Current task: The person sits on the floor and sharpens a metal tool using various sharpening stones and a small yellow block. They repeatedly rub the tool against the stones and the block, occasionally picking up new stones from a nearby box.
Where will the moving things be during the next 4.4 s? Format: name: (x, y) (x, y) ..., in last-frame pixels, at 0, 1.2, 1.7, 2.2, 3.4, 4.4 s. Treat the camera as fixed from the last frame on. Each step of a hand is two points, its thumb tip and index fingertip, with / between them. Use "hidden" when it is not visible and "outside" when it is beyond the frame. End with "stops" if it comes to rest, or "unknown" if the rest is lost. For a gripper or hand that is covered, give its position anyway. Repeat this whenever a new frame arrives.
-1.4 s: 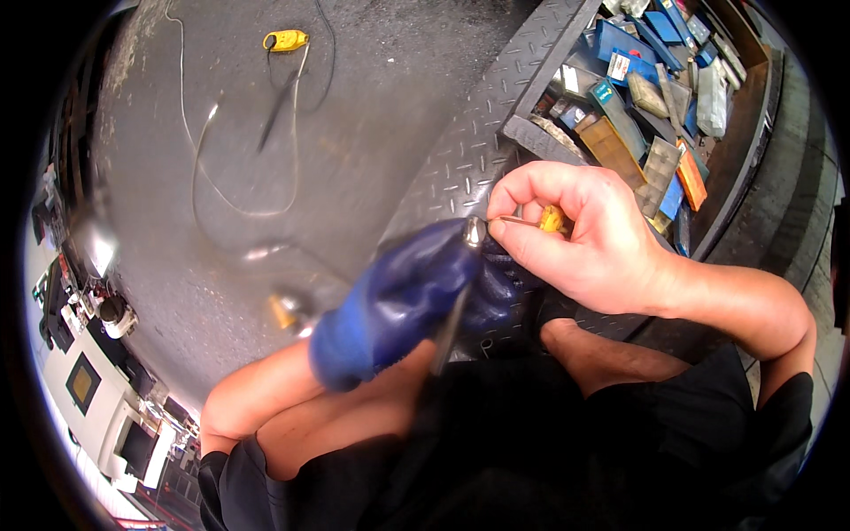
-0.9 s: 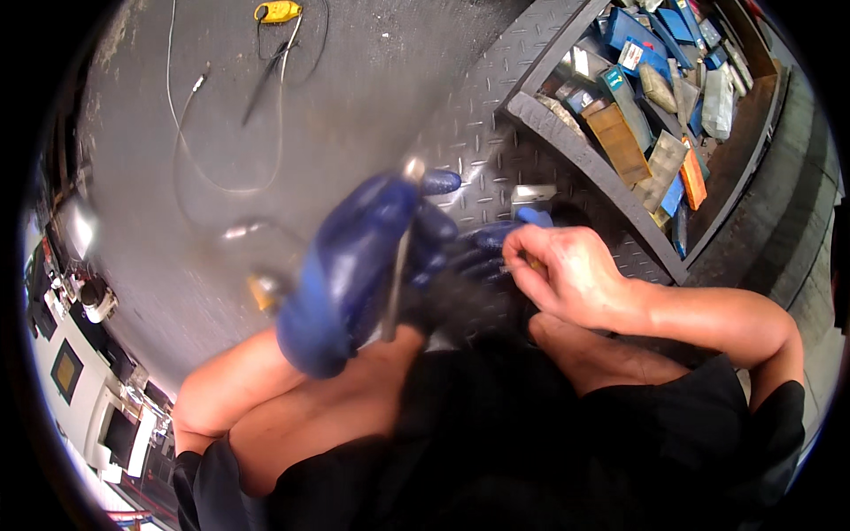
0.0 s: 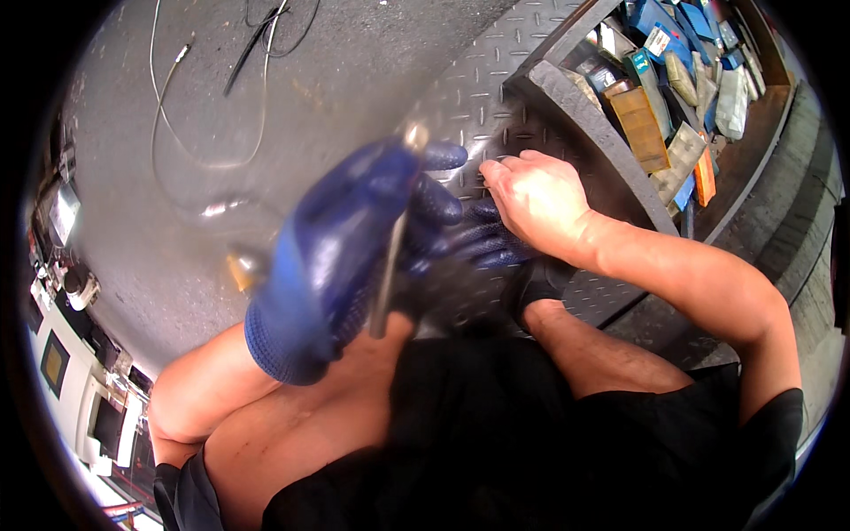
steel boring bar (metal rod tool): (396, 234) (397, 237) (396, 238) (391, 237) (400, 239) (416, 264)
left hand: (412, 163)/(436, 159) (412, 154)/(446, 167) (410, 158)/(442, 167) (409, 156)/(440, 167) (415, 163)/(446, 165) (446, 183)/(466, 198)
right hand: (504, 191)/(504, 187) (519, 224)/(516, 207) (502, 212)/(497, 184) (520, 226)/(523, 214) (534, 204)/(535, 201) (529, 204)/(535, 195)

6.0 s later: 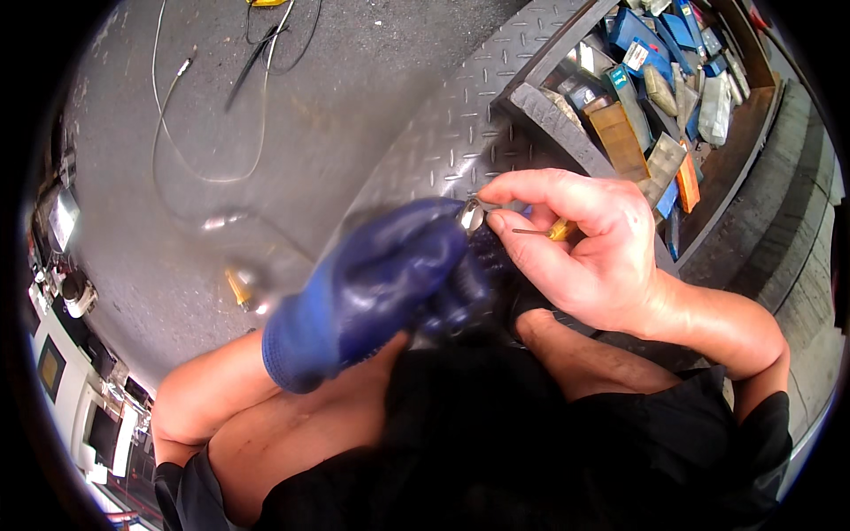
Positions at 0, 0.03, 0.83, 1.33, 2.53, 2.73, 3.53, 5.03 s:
steel boring bar (metal rod tool): (465, 228) (465, 227) (471, 215) (474, 215) (479, 225) (479, 226) (378, 236) (392, 242)
small yellow-handled Torx key: (559, 231) (560, 230) (564, 211) (566, 211) (567, 225) (565, 225) hidden hidden
left hand: (455, 227)/(476, 236) (455, 227)/(476, 235) (470, 235)/(486, 222) (466, 244)/(481, 219) (477, 274)/(483, 214) (476, 274)/(485, 214) (378, 171)/(418, 170) (391, 191)/(407, 169)
right hand: (507, 218)/(491, 191) (509, 219)/(493, 192) (530, 211)/(548, 194) (529, 211)/(548, 193) (507, 236)/(510, 202) (506, 236)/(509, 197) (500, 219)/(498, 212) (492, 243)/(493, 238)

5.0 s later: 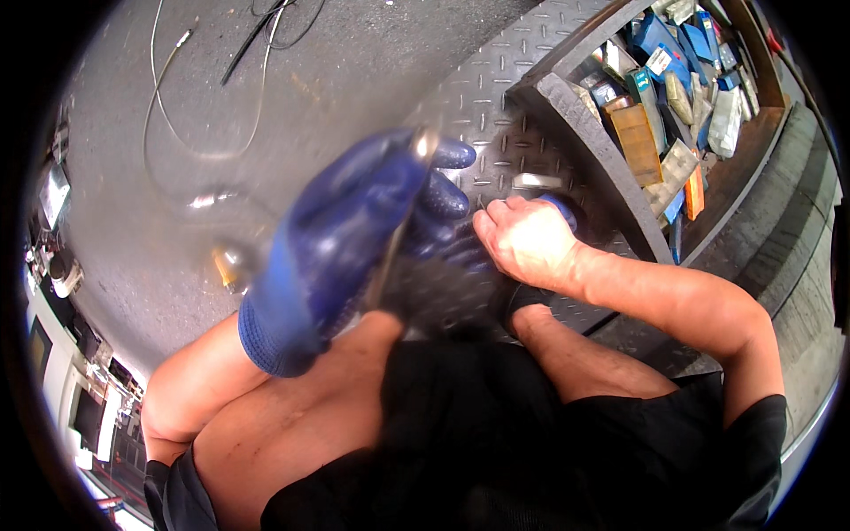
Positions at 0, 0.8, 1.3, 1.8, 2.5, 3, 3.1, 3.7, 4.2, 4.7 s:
steel boring bar (metal rod tool): (400, 228) (401, 233) (401, 234) (406, 240) (453, 177) (456, 180) (458, 181) (463, 185) stops
small yellow-handled Torx key: hidden hidden hidden (523, 192) (521, 175) (523, 175) (526, 176) (530, 181) (531, 181) (536, 177)
left hand: (405, 172)/(418, 151) (412, 176)/(421, 153) (418, 169)/(440, 155) (424, 164)/(458, 162) (443, 206)/(457, 169) (445, 207)/(458, 170) (445, 206)/(464, 171) (450, 226)/(466, 181) (452, 228)/(467, 180) (455, 222)/(470, 177)
right hand: (494, 235)/(495, 230) (488, 197)/(490, 190) (486, 199)/(489, 191) (501, 186)/(510, 178) (479, 169)/(491, 163) (481, 171)/(490, 164) (485, 175)/(495, 167) (497, 180)/(502, 172) (494, 178)/(502, 172) (489, 187)/(503, 174)

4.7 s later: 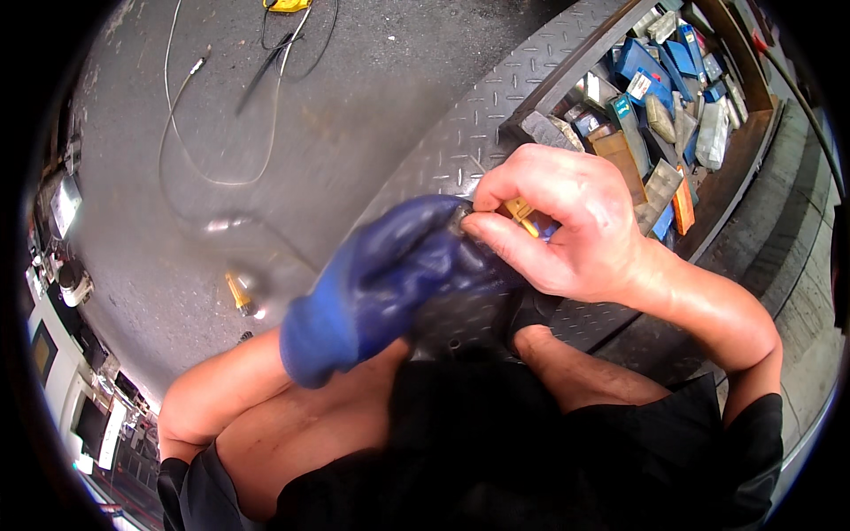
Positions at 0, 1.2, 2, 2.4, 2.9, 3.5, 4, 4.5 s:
steel boring bar (metal rod tool): (460, 223) (439, 292) (441, 294) (443, 284) (448, 270) stops
small yellow-handled Torx key: (519, 210) (520, 205) (522, 207) (524, 184) (524, 181) (518, 190) stops
left hand: (451, 251)/(465, 210) (456, 248)/(479, 230) (457, 252)/(479, 233) (455, 239)/(481, 235) (436, 228)/(460, 211) stops
right hand: (479, 220)/(490, 208) (493, 219)/(486, 201) (493, 217)/(488, 207) (528, 192)/(497, 173) (534, 199)/(524, 161) (531, 201)/(521, 172) stops

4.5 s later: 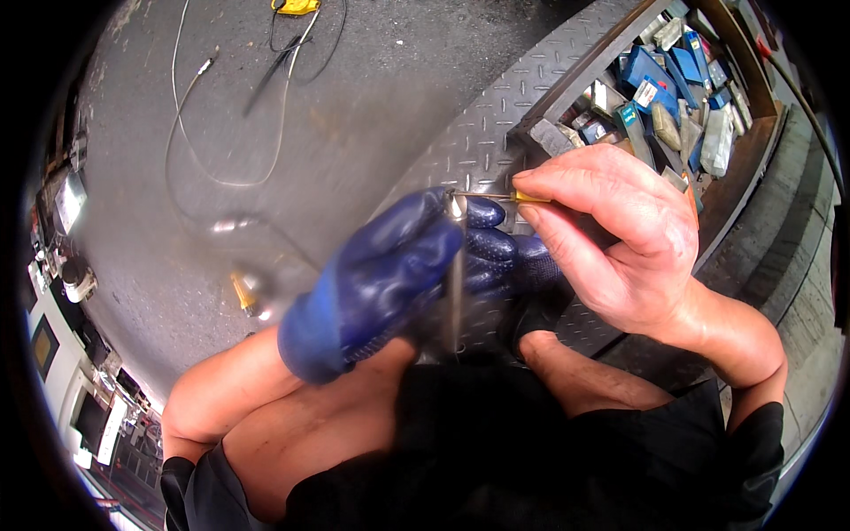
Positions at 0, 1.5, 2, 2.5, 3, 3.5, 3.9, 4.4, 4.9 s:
steel boring bar (metal rod tool): (456, 275) (455, 276) (454, 276) (453, 278) (454, 276) (453, 274) (452, 274) (448, 278) (441, 286)
small yellow-handled Torx key: (525, 196) (518, 206) (514, 205) (517, 205) (508, 207) (506, 215) (501, 215) (498, 214) (493, 206)
left hand: (443, 228)/(466, 211) (446, 227)/(464, 221) (443, 229)/(462, 218) (450, 221)/(467, 209) (453, 225)/(470, 215) (453, 222)/(470, 211) (451, 221)/(471, 206) (450, 250)/(468, 208) (441, 250)/(460, 217)
right hand: (538, 204)/(527, 179) (520, 225)/(515, 185) (519, 224)/(515, 182) (524, 220)/(509, 179) (527, 217)/(511, 174) (532, 230)/(507, 182) (517, 228)/(508, 188) (509, 235)/(507, 199) (500, 219)/(502, 200)

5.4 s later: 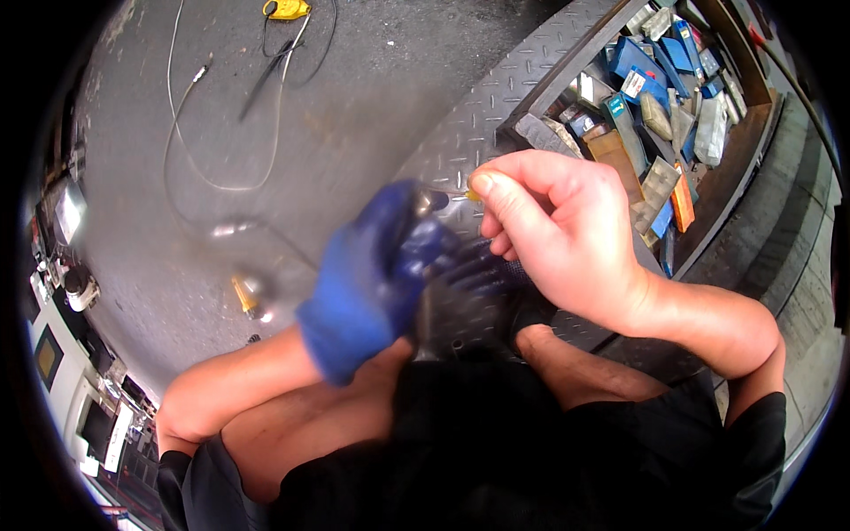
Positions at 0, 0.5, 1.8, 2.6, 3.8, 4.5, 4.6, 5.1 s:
small yellow-handled Torx key: (473, 195) (493, 200) (468, 202) (472, 210) hidden hidden hidden hidden
left hand: (431, 229)/(440, 198) (438, 244)/(445, 216) (429, 231)/(437, 206) (425, 230)/(435, 204) (439, 233)/(446, 228) (433, 245)/(436, 233) (431, 246)/(436, 236) (432, 244)/(435, 229)
right hand: (481, 182)/(473, 190) (496, 204)/(495, 191) (476, 188)/(472, 194) (471, 190)/(463, 211) (542, 244)/(537, 239) (533, 231)/(533, 193) (537, 228)/(536, 194) (532, 214)/(531, 202)

